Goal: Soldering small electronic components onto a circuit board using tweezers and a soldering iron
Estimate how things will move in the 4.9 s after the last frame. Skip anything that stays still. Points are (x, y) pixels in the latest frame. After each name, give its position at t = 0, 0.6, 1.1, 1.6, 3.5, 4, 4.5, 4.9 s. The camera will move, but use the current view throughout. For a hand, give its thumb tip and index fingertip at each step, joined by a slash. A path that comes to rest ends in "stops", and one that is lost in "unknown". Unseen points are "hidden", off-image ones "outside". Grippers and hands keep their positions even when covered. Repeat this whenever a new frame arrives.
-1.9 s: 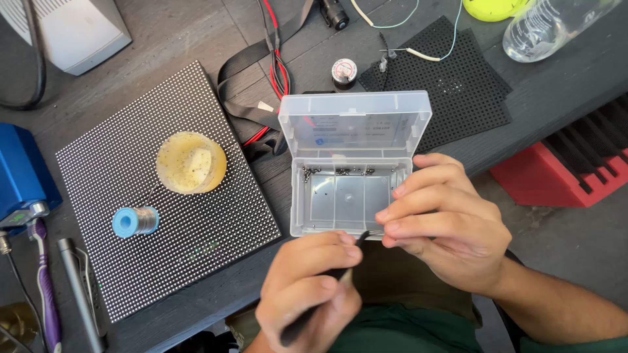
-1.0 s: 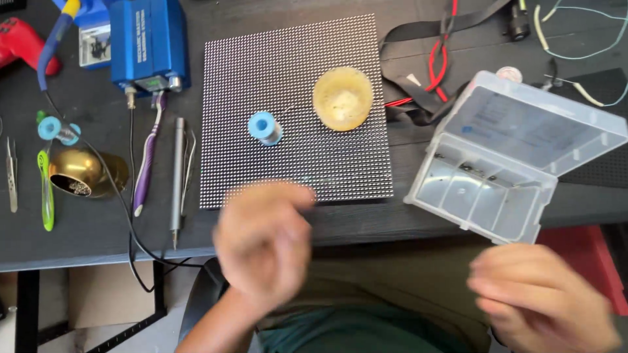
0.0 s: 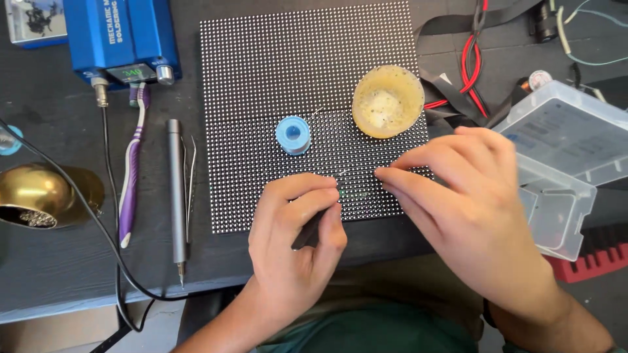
black tweezers: (312, 224) (311, 217) (312, 214) (263, 191) (268, 166) stops
purple and white toothbrush: (132, 162) (132, 162) (132, 162) (132, 162) hidden (405, 140) (310, 106) (303, 180)
clear spray bottle: outside outside outside hidden outside (502, 331) (462, 297) (434, 274)
clear plastic compartment box with hinged lid: (554, 175) (554, 175) (554, 175) (578, 155) (584, 162) stops
left hand: (331, 202)/(333, 192) (332, 202)/(333, 195) (337, 211)/(334, 197) (287, 212)/(259, 201) unknown
right hand: (388, 178)/(383, 175) (403, 174)/(399, 170) (449, 240)/(482, 202) (498, 209)/(533, 199) outside outside unknown

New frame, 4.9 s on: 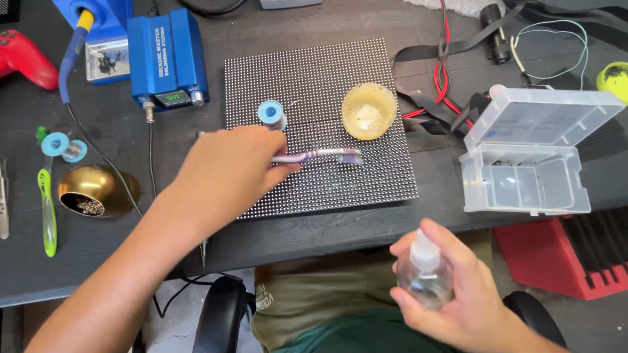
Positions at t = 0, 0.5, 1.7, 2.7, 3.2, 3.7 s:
purple and white toothbrush: (285, 159) (295, 129) (320, 130) (316, 128) (320, 137) (324, 144)
clear spray bottle: (426, 275) (369, 229) (397, 209) (395, 203) (394, 210) (382, 218)
left hand: (293, 169)/(268, 166) (331, 134)/(269, 147) (321, 98)/(299, 113) (321, 105)/(305, 115) (322, 111)/(306, 125) (321, 114)/(306, 127)
right hand: (396, 294)/(426, 224) (366, 254)/(357, 189) (390, 252)/(385, 184) (388, 248)/(383, 182) (386, 251)/(378, 184) (380, 254)/(377, 187)

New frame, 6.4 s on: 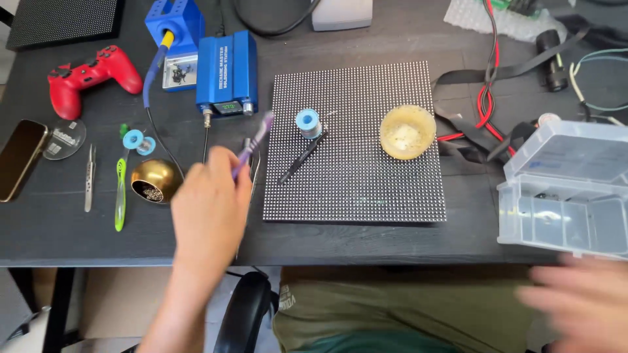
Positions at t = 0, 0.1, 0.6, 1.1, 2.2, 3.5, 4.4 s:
black tweezers: (302, 158) (302, 158) (302, 158) (311, 153) (341, 243) (362, 240) (361, 239)
purple and white toothbrush: (241, 162) (246, 167) (282, 130) stops
left hand: (244, 169)/(231, 170) (250, 176)/(240, 176) (312, 162)/(301, 148) (319, 153)/(313, 145) (379, 188)/(373, 176) (375, 172)/(368, 180) (373, 171)/(366, 181)
right hand: (526, 352)/(490, 311) (481, 318)/(446, 285) (409, 235)/(419, 200) (421, 216)/(430, 181) (417, 225)/(430, 203) (400, 216)/(406, 197) (399, 220)/(407, 198)

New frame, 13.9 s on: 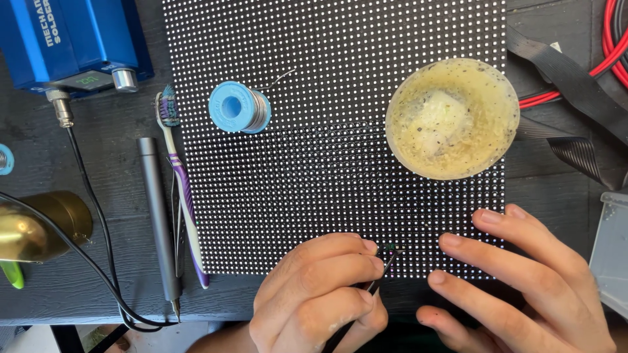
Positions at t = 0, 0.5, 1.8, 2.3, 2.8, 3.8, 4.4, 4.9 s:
left hand: (379, 273)/(365, 300) (376, 273)/(361, 299) (379, 280)/(365, 305) (378, 283)/(363, 305) stops

